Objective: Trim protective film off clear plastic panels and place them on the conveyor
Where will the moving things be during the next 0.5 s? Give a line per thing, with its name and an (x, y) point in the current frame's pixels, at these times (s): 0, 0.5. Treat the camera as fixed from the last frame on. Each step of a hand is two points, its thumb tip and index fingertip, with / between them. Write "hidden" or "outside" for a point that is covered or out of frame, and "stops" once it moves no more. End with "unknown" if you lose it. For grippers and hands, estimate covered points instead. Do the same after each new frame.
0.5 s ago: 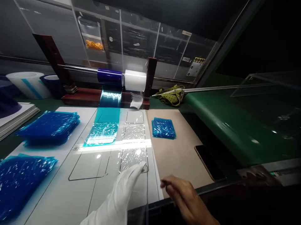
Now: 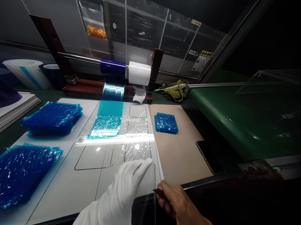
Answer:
slim metal craft knife: (169, 183) (165, 195)
clear plastic panel: (142, 187) (150, 188)
left hand: (141, 180)/(151, 157) (145, 185)/(158, 162)

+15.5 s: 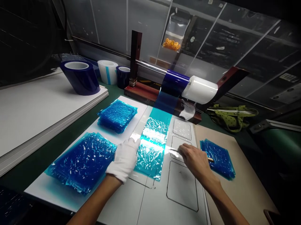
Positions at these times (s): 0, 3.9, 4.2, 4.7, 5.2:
slim metal craft knife: (193, 155) (195, 221) stops
strip of blue protective film: (153, 142) (157, 126) stops
thin bundle of blue-filmed panels: hidden (150, 178) (150, 183) (147, 185) (146, 185)
left hand: (133, 147)/(140, 142) (138, 188)/(128, 158) (141, 182)/(136, 162) (138, 190)/(116, 164) (137, 192)/(111, 169)
right hand: (181, 150)/(179, 155) (158, 185)/(165, 159) (154, 196)/(178, 158) (149, 217)/(173, 172) (164, 201)/(179, 167)

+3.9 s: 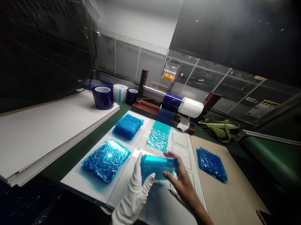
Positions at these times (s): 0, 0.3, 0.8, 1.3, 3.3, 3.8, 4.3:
thin bundle of blue-filmed panels: (159, 167) (159, 171) (156, 175) (155, 175) (130, 120) hidden hidden
thick stack of blue-filmed panels: (128, 126) (128, 126) (128, 126) (128, 126) (128, 126) (128, 127) (134, 129)
left hand: (151, 173)/(141, 155) (152, 172)/(146, 160) (149, 179)/(133, 159) (149, 180)/(130, 162) (125, 115)/(124, 115) (128, 118)/(127, 119) (120, 141)/(112, 120)
right hand: (165, 171)/(168, 154) (163, 176)/(177, 153) (159, 197)/(174, 166) (169, 191)/(179, 164) unknown

